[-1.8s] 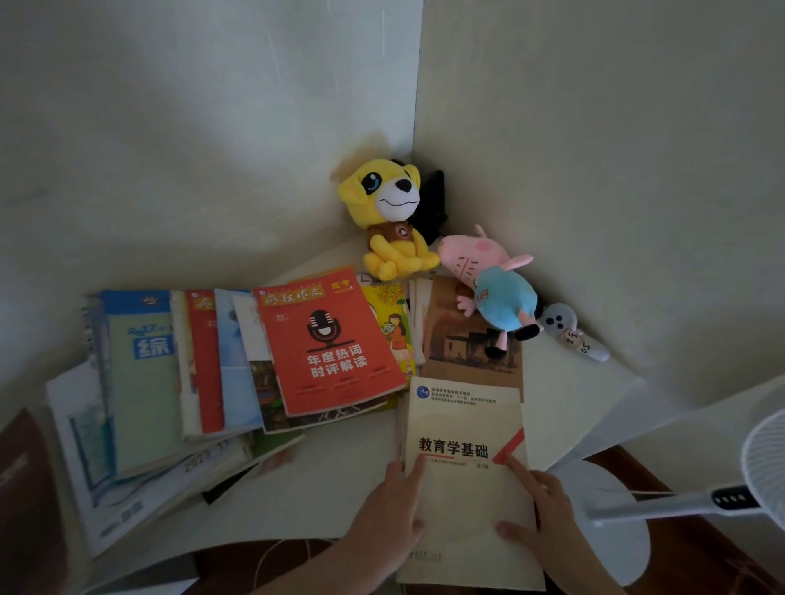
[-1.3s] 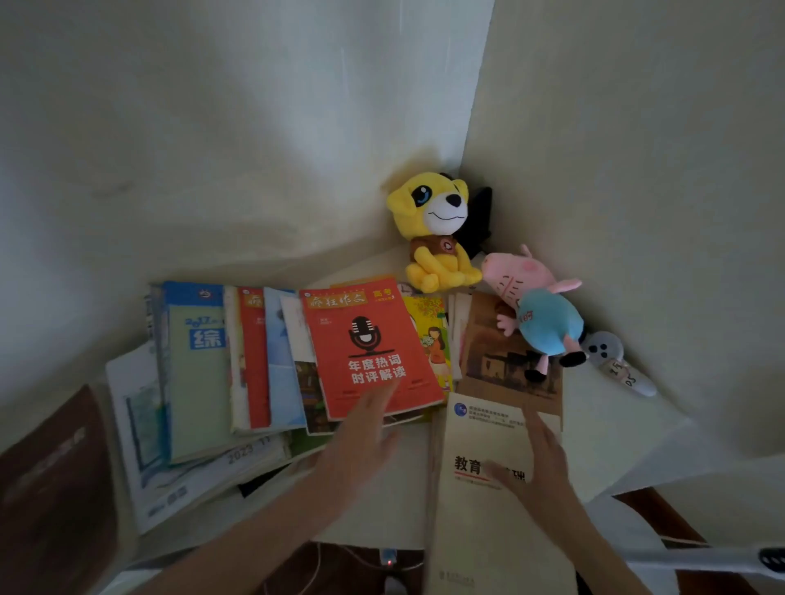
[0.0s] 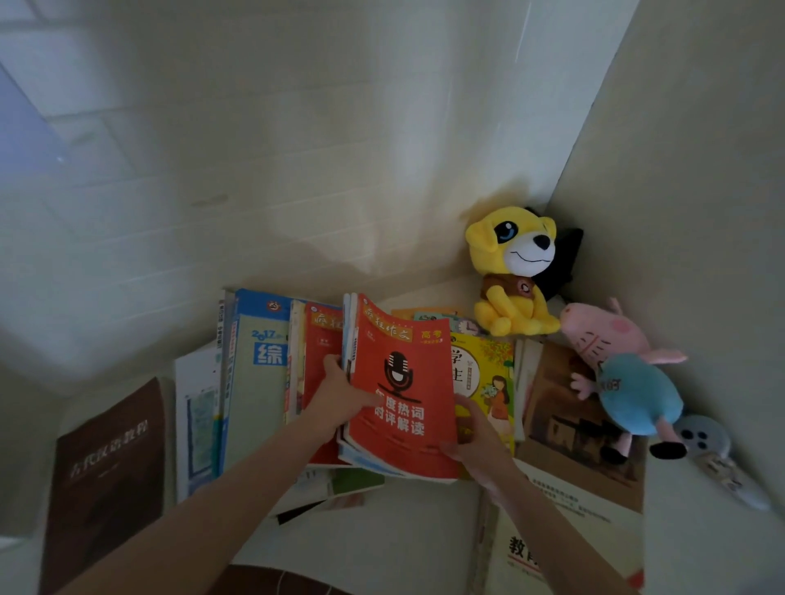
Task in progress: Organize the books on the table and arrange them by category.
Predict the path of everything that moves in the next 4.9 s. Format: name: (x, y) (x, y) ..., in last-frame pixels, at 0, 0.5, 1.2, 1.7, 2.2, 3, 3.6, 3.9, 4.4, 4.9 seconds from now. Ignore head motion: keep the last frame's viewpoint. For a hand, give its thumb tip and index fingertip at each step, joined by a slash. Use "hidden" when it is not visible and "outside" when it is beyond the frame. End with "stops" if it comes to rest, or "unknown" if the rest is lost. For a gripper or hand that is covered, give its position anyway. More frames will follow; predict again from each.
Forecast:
stack of magazines with red microphone cover: (399, 390) (425, 333) (404, 350) (375, 388) (371, 384) (336, 320) (319, 316) (318, 316) (282, 389) (247, 413)
left hand: (383, 397)/(350, 361) (377, 379)/(356, 313) (383, 349)/(360, 320) (347, 372)/(328, 347) (354, 361)/(323, 338) (296, 345)/(261, 281) (298, 320)/(254, 270) (284, 310)/(251, 277) (261, 324)/(251, 327) (223, 360)/(216, 370)
right hand: (434, 448)/(439, 404) (433, 368)/(434, 335) (425, 363)/(431, 336) (384, 388)/(385, 366) (382, 389)/(388, 371) (351, 353)/(366, 308) (336, 351)/(352, 301) (339, 347)/(361, 307) (314, 365)/(322, 359) (274, 379)/(305, 381)

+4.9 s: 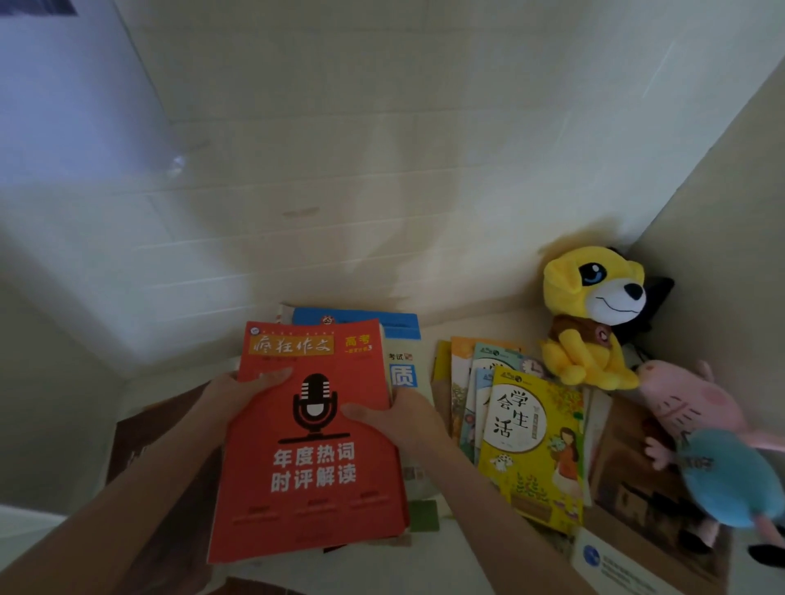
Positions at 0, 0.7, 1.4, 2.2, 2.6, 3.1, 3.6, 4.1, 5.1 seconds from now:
stack of magazines with red microphone cover: (312, 436) (305, 420) stops
stack of small books with yellow cover: (530, 442) (530, 442) (519, 445) (516, 441) (523, 436) (518, 429) (549, 407) (563, 396) (574, 404)
left hand: (294, 376)/(282, 383) (454, 388)/(455, 354) (500, 431)/(485, 410) (496, 426)/(445, 385) (494, 420)/(461, 394) (503, 412)/(473, 390) (519, 399)/(485, 345) (522, 391)/(516, 343) (514, 423)/(511, 358)
right hand: (342, 404)/(368, 407) (510, 419)/(543, 417) (513, 450)/(537, 437) (528, 439)/(546, 427) (542, 439)/(552, 428) (526, 429)/(538, 424) (551, 438)/(604, 387) (556, 432)/(599, 390) (563, 424)/(597, 394)

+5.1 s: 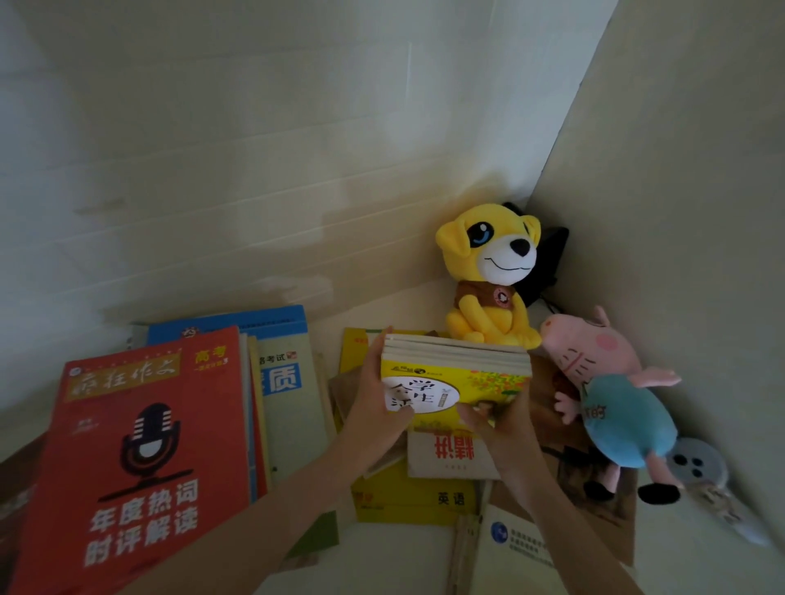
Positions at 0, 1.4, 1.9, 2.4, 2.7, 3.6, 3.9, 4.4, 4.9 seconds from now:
stack of small books with yellow cover: (451, 383) (64, 419) outside hidden hidden hidden hidden hidden hidden
left hand: (406, 410)/(395, 341) (37, 454)/outside outside unknown
right hand: (457, 401)/(491, 362) (193, 428)/(215, 340) (134, 427)/(76, 346) unknown

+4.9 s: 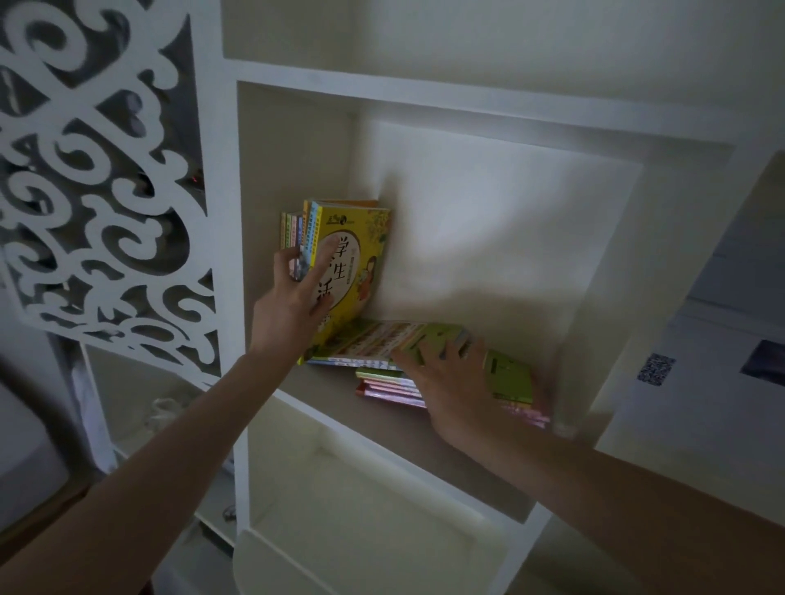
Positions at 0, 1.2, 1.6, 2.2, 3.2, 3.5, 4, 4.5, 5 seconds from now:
stack of small books with yellow cover: (343, 270) (324, 247) stops
thin books with green and blue covers: (392, 346) hidden (351, 306) (350, 306) (354, 300) (364, 281) (358, 262) (349, 256) (330, 258)
stack of pink cartoon encyclopedia books: (454, 386) (390, 443) (398, 414) (399, 410) (375, 381) (392, 360) (416, 339) (404, 342) (395, 314)
right hand: (463, 430)/(415, 368) (363, 354)/(403, 337) (361, 407)/(357, 336) (420, 416)/(459, 432) (370, 371)/(378, 389) (406, 354)/(398, 348) (428, 341)/(414, 332) (421, 345)/(404, 332) (411, 327)/(403, 314)

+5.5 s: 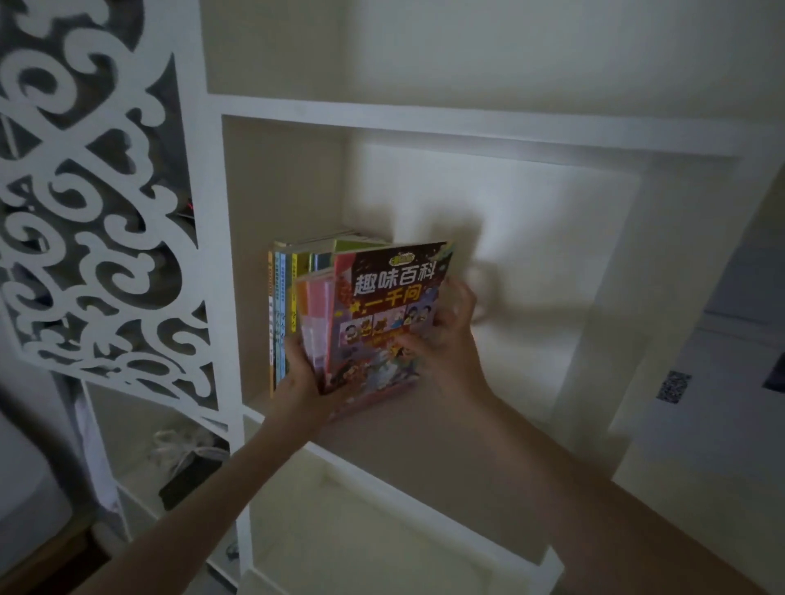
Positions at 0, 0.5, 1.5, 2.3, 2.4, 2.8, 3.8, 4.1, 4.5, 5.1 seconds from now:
stack of pink cartoon encyclopedia books: (374, 325) (365, 306) (360, 318) (362, 315) (364, 323) (364, 323) hidden hidden hidden hidden
left hand: (361, 379)/(319, 335) (374, 400)/(339, 352) (376, 350)/(300, 315) (416, 399)/(350, 321) (454, 427)/(392, 329) outside outside outside outside outside
right hand: (388, 334)/(442, 280) (299, 327)/(384, 271) (311, 301)/(332, 228) (347, 310)/(386, 259) (370, 338)/(394, 278) outside outside outside outside outside

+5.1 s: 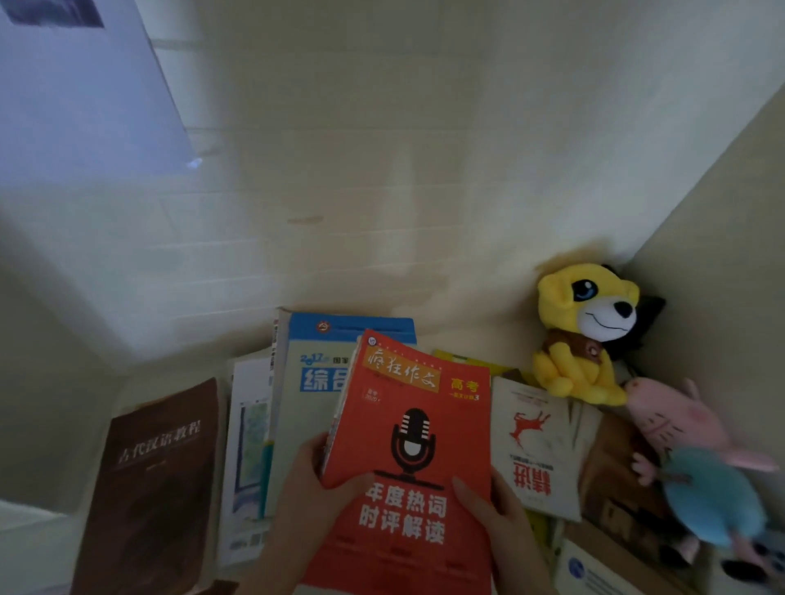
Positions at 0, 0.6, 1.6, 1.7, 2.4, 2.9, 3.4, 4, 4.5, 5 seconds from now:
stack of magazines with red microphone cover: (408, 466) (423, 456) (173, 465) (158, 475) (135, 483) stops
blue and pale green exam textbooks: (313, 399) (313, 399) (313, 399) (313, 399) (313, 399) (313, 399) (349, 411) (344, 422) (403, 369) (338, 363)
left hand: (381, 479)/(337, 433) (389, 472)/(357, 431) (132, 514)/(144, 484) (120, 520)/(130, 502) (111, 509)/(79, 457) (226, 435)/(203, 372) (308, 414)/(299, 396) (334, 444)/(320, 415) (321, 429)/(306, 369) (291, 389)/(246, 330)
right hand: (442, 485)/(455, 455) (461, 474)/(472, 446) (215, 462)/(229, 420) (193, 464)/(207, 427) (149, 493)/(207, 396) (296, 408)/(357, 339) (402, 426)/(408, 421) (387, 436)/(418, 412) (396, 439)/(414, 404) (404, 402)/(405, 381)

